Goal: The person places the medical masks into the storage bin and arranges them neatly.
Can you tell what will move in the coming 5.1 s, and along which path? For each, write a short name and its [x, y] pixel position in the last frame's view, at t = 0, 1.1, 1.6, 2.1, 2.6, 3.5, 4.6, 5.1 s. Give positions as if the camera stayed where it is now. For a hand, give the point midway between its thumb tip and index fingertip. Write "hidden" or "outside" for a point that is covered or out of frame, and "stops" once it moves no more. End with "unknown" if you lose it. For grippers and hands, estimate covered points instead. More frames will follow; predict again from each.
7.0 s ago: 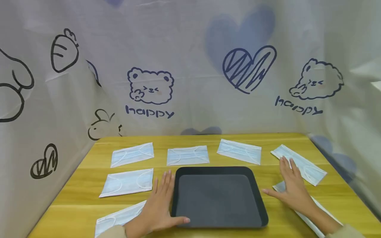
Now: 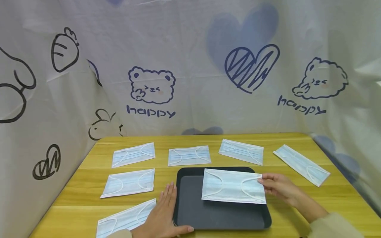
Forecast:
light blue medical mask: [233, 186] [219, 197] stops
right hand: [253, 177] [238, 184] [239, 185] [242, 176] [254, 163] [291, 156] [321, 169] [320, 175]

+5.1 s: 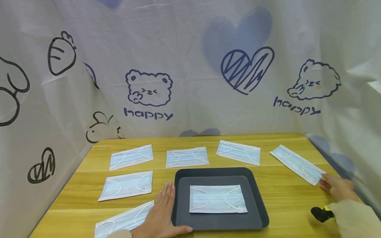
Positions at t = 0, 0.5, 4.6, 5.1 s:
light blue medical mask: [298, 165] [298, 164] [279, 159] [267, 161]
right hand: [316, 174] [318, 176] [297, 162] [286, 163]

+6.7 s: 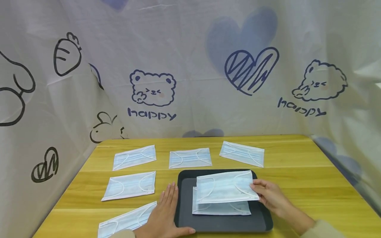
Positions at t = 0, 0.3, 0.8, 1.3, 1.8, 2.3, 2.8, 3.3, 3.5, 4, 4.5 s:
light blue medical mask: [226, 187] [222, 190] [220, 195] [220, 196] [220, 198] stops
right hand: [243, 181] [238, 183] [237, 187] [237, 188] [240, 190] [243, 191] [247, 183] [258, 164] [262, 160] [263, 153] [262, 153]

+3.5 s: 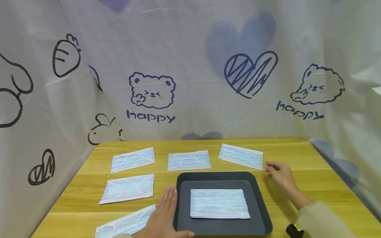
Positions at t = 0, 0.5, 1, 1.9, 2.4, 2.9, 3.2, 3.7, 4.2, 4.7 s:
light blue medical mask: [241, 157] [241, 157] [241, 157] [241, 157] [241, 156] [241, 155] [241, 156] [242, 156] [243, 155] [251, 154]
right hand: [261, 163] [262, 156] [261, 155] [259, 153] [257, 154] [256, 157] [256, 157] [257, 154] [259, 151] [265, 149]

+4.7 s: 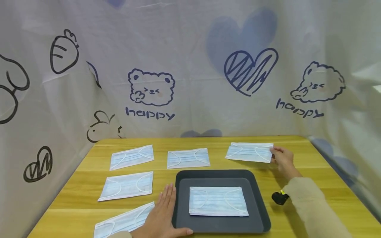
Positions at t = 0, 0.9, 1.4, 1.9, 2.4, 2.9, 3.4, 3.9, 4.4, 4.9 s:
light blue medical mask: [250, 152] [255, 149] [254, 155] [247, 163] [238, 172] [230, 184] [220, 194] [218, 196] stops
right hand: [265, 147] [272, 145] [273, 149] unknown

